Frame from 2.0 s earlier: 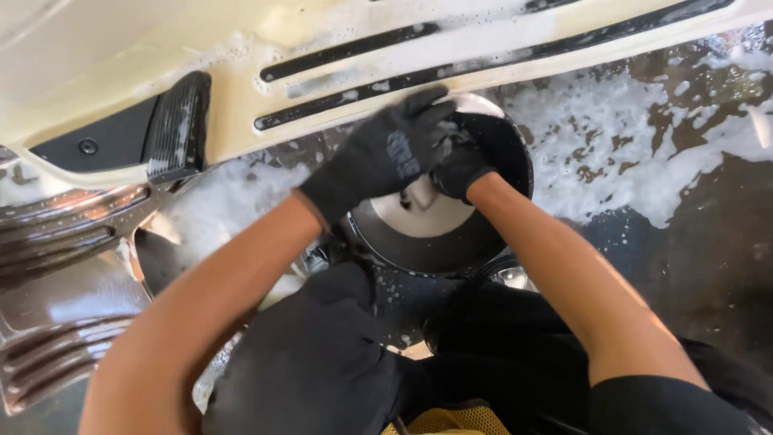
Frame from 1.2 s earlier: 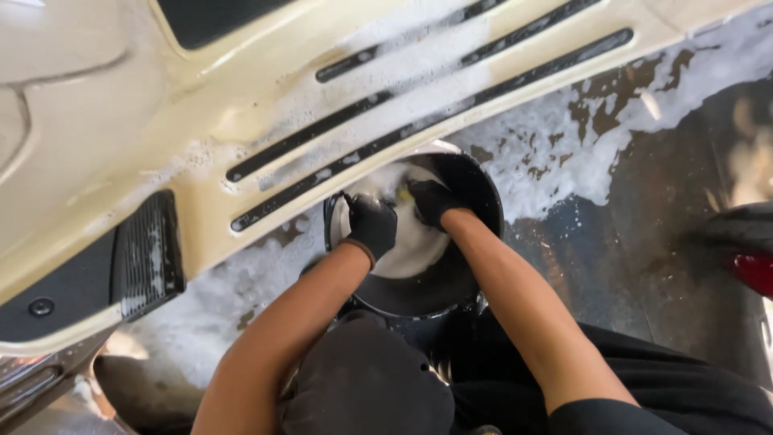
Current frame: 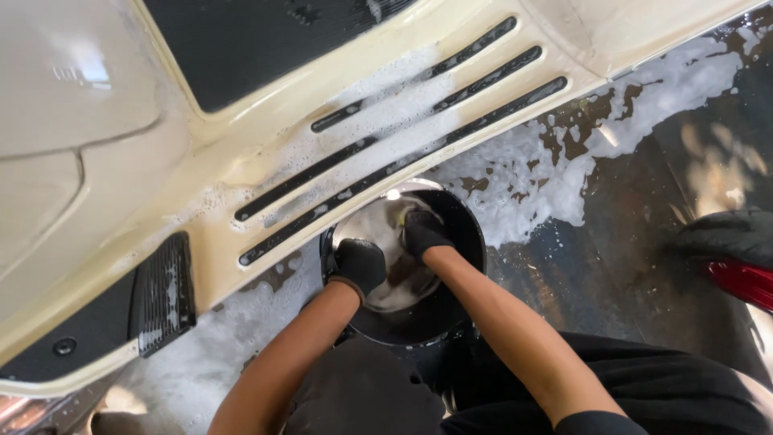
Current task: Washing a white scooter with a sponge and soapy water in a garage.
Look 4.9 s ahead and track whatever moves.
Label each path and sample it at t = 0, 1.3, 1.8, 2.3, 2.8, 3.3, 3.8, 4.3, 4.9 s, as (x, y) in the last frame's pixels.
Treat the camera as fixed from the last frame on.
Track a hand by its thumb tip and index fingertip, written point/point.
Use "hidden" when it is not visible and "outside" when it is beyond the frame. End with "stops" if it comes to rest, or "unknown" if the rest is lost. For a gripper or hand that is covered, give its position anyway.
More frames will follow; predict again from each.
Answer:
left hand: (372, 263)/(361, 261) outside outside outside outside outside outside outside outside

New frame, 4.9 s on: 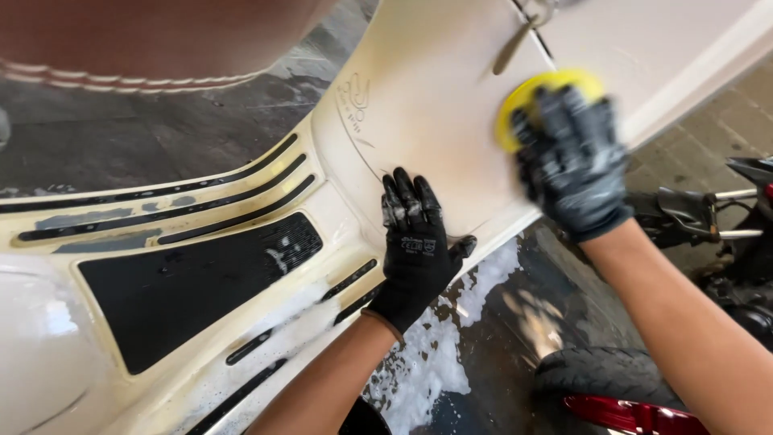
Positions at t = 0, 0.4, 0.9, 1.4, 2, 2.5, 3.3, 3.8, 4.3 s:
round yellow sponge: (546, 111) (554, 133) (547, 142) (613, 97) (682, 102) (716, 94) (589, 191) (592, 171) (474, 269)
left hand: (471, 241)/(418, 178) (482, 253)/(470, 183) (485, 257)/(486, 185) (485, 256)/(483, 184) (486, 263)/(489, 191) (492, 262)/(498, 193) (490, 264)/(499, 194) (474, 260)/(487, 196) (477, 272)/(503, 206)
right hand: (532, 150)/(529, 111) (543, 168)/(544, 132) (546, 176)/(531, 145) (575, 148)/(571, 112) (619, 141)/(696, 93) (689, 126)/(749, 86) (540, 221)/(568, 207) (578, 199)/(603, 176) (468, 286)/(488, 265)

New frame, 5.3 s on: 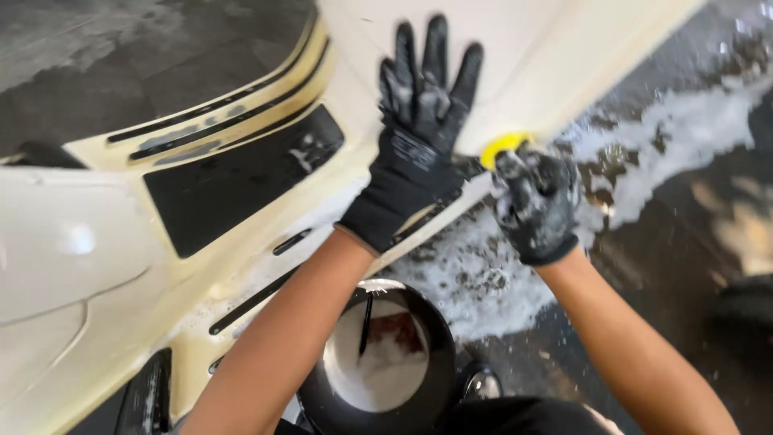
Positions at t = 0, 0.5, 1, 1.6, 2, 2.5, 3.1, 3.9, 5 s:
round yellow sponge: (507, 152) (335, 119) (312, 147) (287, 178) (274, 194) hidden hidden hidden hidden
left hand: (490, 153)/(478, 52) (434, 152)/(356, 56) (406, 167)/(361, 106) (408, 143)/(350, 88) (403, 100)/(346, 65) (374, 61)/(306, 40) (406, 66)/(337, 39) (397, 79)/(328, 32) (414, 136)/(343, 74)
right hand: (508, 170)/(503, 154) (424, 112)/(416, 90) (460, 342)/(461, 339) (456, 332)/(451, 325) (354, 188)/(358, 198) (307, 20)/outside outside outside (334, 59)/(315, 26)

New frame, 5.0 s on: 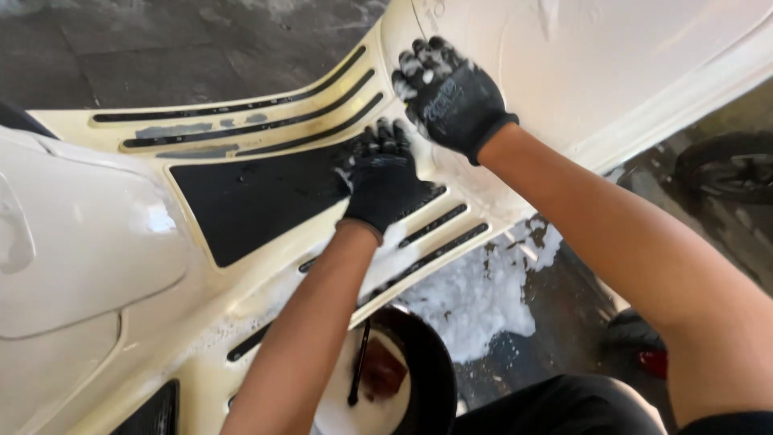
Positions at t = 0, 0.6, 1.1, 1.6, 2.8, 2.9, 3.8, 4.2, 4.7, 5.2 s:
red scouring sponge: (380, 369) (380, 369) hidden hidden (309, 292) (296, 303) (356, 261) (283, 275) outside hidden
left hand: (445, 169)/(397, 107) (349, 224)/(333, 212) (341, 380)/(347, 338) (347, 390)/(349, 339) (211, 395)/(170, 358) (218, 400)/(168, 365) (250, 377)/(174, 368) (227, 418)/(166, 391) outside outside
right hand: (413, 95)/(401, 65) (383, 378)/(361, 374) (352, 388)/(348, 382) (351, 368)/(344, 363) (296, 318)/(297, 257) (277, 321)/(280, 268) (337, 237)/(325, 228) (281, 260)/(272, 216) outside outside

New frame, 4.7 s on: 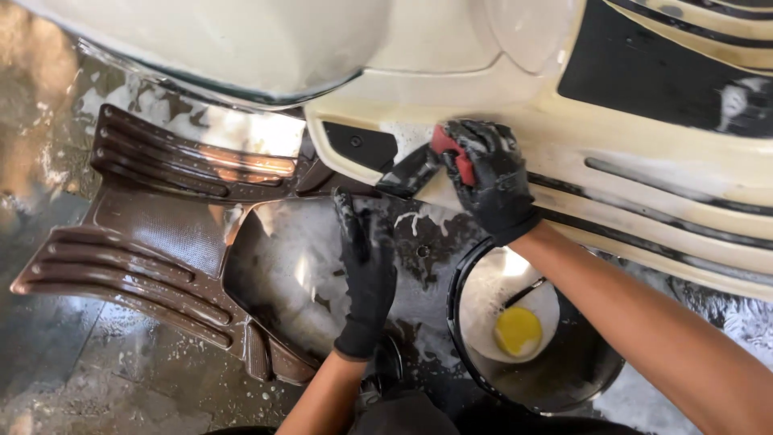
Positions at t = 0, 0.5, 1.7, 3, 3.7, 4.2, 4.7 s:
red scouring sponge: (454, 151) (320, 135) (420, 178) (391, 191) (419, 183) (437, 192) (413, 215)
left hand: (379, 236)/(342, 201) (353, 233)/(321, 203) (325, 208)/(321, 176) (318, 210)/(327, 179) (374, 239)/(343, 199) (387, 231)/(351, 190) (338, 226)/(358, 193)
right hand: (449, 157)/(451, 127) (350, 136)/(322, 102) (447, 213)/(404, 179) (393, 231)/(373, 219) (425, 214)/(399, 203) (435, 254)/(416, 228) (421, 223)/(400, 201)

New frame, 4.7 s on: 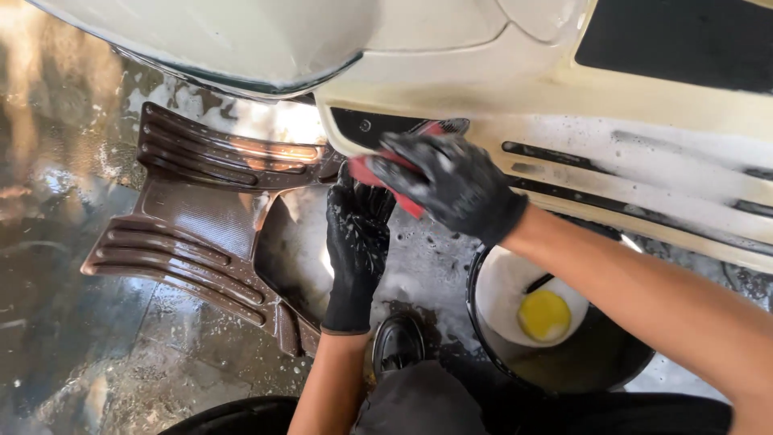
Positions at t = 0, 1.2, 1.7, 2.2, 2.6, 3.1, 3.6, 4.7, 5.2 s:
red scouring sponge: (393, 173) (535, 307) (493, 286) outside outside outside (649, 186) (607, 287) (607, 287)
left hand: (336, 193)/(356, 163) (541, 208)/(550, 151) (620, 87)/(640, 13) (578, 143)/(593, 67) (560, 162)/(563, 99) (567, 167)/(566, 103) (536, 190)/(554, 134) (518, 300)/(539, 276) (537, 317)/(548, 277)
right hand: (402, 180)/(377, 159) (542, 321)/(511, 297) (496, 297)/(486, 295) (702, 47)/outside outside outside (621, 214)/(618, 181) (558, 301)/(558, 295) (552, 299)/(551, 297)

